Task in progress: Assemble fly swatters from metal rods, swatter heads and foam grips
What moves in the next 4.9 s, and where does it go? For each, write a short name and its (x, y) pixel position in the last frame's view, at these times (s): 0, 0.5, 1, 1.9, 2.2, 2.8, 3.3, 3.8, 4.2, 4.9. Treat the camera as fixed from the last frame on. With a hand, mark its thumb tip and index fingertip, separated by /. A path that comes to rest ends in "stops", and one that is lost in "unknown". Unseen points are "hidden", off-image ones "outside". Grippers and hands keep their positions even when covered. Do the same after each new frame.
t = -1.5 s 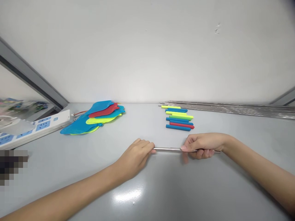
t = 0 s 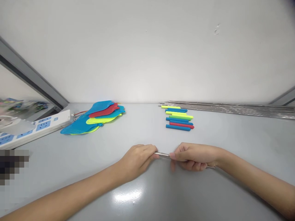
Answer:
telescopic metal rod: (178, 158) (178, 156) (177, 154) (179, 171) (181, 169) (178, 157) (180, 159) (180, 157) (179, 154) (177, 154)
left hand: (158, 155)/(154, 159) (157, 152)/(157, 155) (155, 150)/(152, 154) (160, 170)/(154, 177) (160, 170)/(154, 178) (153, 146)/(156, 149) (154, 150)/(152, 159) (154, 146)/(153, 154) (156, 143)/(157, 154) (138, 123)/(137, 125)
right hand: (173, 155)/(175, 172) (173, 153)/(174, 170) (173, 151)/(173, 166) (171, 168)/(175, 184) (172, 167)/(176, 184) (171, 150)/(171, 168) (173, 153)/(173, 171) (172, 150)/(170, 167) (173, 146)/(168, 158) (173, 148)/(164, 155)

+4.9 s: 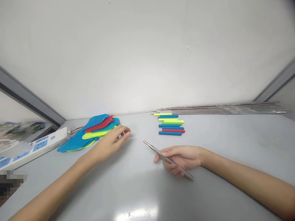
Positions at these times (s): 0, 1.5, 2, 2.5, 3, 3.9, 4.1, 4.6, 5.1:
telescopic metal rod: (168, 160) (168, 159) (170, 149) (168, 151) (167, 140) (166, 145) (166, 143) (166, 143) (168, 149)
blue mesh swatter head: (96, 120) (113, 126) (131, 146) (133, 150) (132, 144) (130, 142) (130, 142) (129, 143) (129, 151)
left hand: (130, 133)/(131, 135) (113, 126)/(113, 126) (139, 162)/(141, 158) (141, 163)/(142, 136) (139, 155)/(136, 132) (138, 152)/(134, 130) (138, 152)/(133, 130) (138, 153)/(133, 130) (136, 164)/(139, 138)
right hand: (164, 154)/(156, 162) (165, 154)/(156, 162) (165, 143)/(155, 146) (166, 149)/(154, 148) (170, 141)/(160, 136) (170, 147)/(159, 143) (170, 146)/(159, 142) (170, 145)/(160, 141) (175, 150)/(163, 150)

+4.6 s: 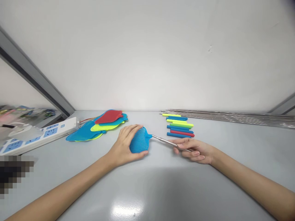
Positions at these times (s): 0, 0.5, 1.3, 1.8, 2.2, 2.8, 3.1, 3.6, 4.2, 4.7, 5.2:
telescopic metal rod: (176, 145) (177, 151) (177, 152) (178, 150) (179, 154) (182, 160) (182, 164) (185, 168) (188, 172) (180, 163) (173, 190)
blue mesh swatter head: (138, 140) (138, 148) (137, 148) (132, 141) (135, 144) (128, 148) (131, 150) (133, 151) (132, 154) (140, 115) (141, 121)
left hand: (146, 152)/(143, 128) (143, 162)/(150, 137) (143, 151)/(147, 134) (139, 130)/(140, 133) (144, 139)/(144, 138) (139, 141)/(139, 141) (141, 143)/(142, 143) (143, 147)/(145, 145) (141, 151)/(142, 144) (125, 119)/(135, 113) (146, 135)/(151, 119)
right hand: (180, 148)/(169, 143) (185, 153)/(172, 152) (183, 154)/(171, 152) (180, 151)/(173, 155) (181, 154)/(171, 156) (180, 163)/(167, 165) (178, 163)/(168, 168) (177, 162)/(171, 173) (178, 165)/(171, 177) (175, 152)/(177, 168) (170, 170)/(174, 201)

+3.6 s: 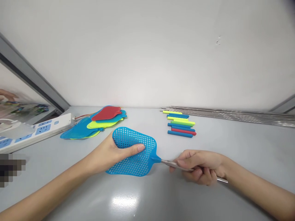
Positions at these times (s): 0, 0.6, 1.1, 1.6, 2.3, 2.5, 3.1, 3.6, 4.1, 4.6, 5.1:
telescopic metal rod: (188, 169) (192, 173) (184, 165) (177, 196) (182, 201) (183, 196) (165, 146) (160, 131) (158, 134) (156, 136) (152, 133)
blue mesh swatter head: (133, 152) (131, 155) (140, 112) (142, 120) (142, 126) (139, 121) (116, 113) (118, 132) (112, 128) (110, 130) (104, 135)
left hand: (144, 147)/(145, 145) (141, 152)/(143, 144) (123, 117)/(135, 110) (148, 135)/(153, 118) (147, 141)/(159, 134) (150, 144)/(166, 139) (143, 129)/(150, 126) (143, 130)/(149, 125) (136, 127)/(150, 126) (141, 130)/(151, 133) (142, 130)/(149, 131)
right hand: (179, 163)/(173, 174) (181, 166)/(173, 179) (177, 152)/(180, 170) (175, 175)/(178, 207) (175, 175)/(189, 209) (170, 170)/(188, 210) (172, 154)/(165, 155) (183, 129)/(177, 130) (178, 137)/(171, 134) (176, 143)/(168, 136) (185, 131)/(177, 133)

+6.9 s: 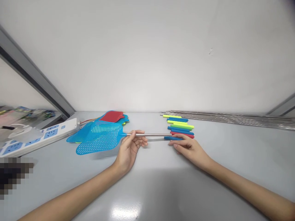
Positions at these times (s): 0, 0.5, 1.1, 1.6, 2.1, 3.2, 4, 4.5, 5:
telescopic metal rod: (148, 134) (148, 134) (147, 132) (147, 132) (150, 136) (151, 139) (145, 161) (153, 159) (157, 155)
blue mesh swatter head: (101, 138) (105, 137) (103, 139) (103, 140) (106, 141) (107, 131) (93, 132) (109, 128) (119, 127)
blue foam grip: (176, 139) (180, 129) (181, 129) (180, 131) (177, 135) (174, 144) (168, 179) (173, 174) (176, 169)
left hand: (137, 133)/(144, 133) (133, 131)/(143, 132) (133, 131)/(142, 131) (133, 131)/(143, 131) (141, 134)/(149, 135) (141, 133)/(147, 136) (135, 132)/(127, 152) (146, 134)/(141, 153) (152, 134)/(149, 149)
right hand: (176, 145)/(169, 145) (181, 141)/(174, 138) (185, 138)/(178, 139) (185, 139)/(178, 141) (184, 142)/(177, 145) (174, 148)/(170, 145) (167, 175)/(170, 191) (170, 171)/(178, 186) (172, 162)/(178, 179)

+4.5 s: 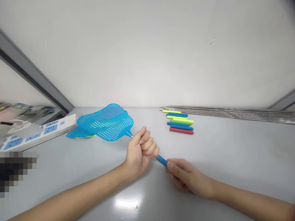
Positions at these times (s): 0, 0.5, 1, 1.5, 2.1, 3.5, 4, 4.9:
telescopic metal rod: (152, 152) (156, 149) (155, 151) (158, 145) (156, 142) (156, 145) (157, 156) (152, 148)
blue mesh swatter head: (107, 123) (117, 122) (105, 127) (93, 128) (106, 113) (105, 116) (104, 122) (93, 111)
blue foam grip: (171, 166) (173, 163) (174, 161) (177, 154) (174, 155) (176, 161) (179, 176) (172, 165)
red foam grip: (182, 131) (182, 131) (182, 131) (186, 137) (188, 139) (188, 139) (188, 139) (183, 133)
left hand: (145, 129)/(140, 147) (151, 129)/(148, 143) (149, 130)/(147, 147) (151, 127)/(148, 147) (141, 115)/(144, 132) (141, 116)/(143, 136) (140, 124)/(143, 148) (137, 113)/(139, 134)
right hand: (168, 164)/(176, 178) (170, 156)/(176, 171) (171, 154)/(177, 169) (173, 151)/(176, 163) (171, 153)/(169, 161) (172, 152)/(180, 168) (172, 164)/(185, 183) (189, 122)/(186, 132)

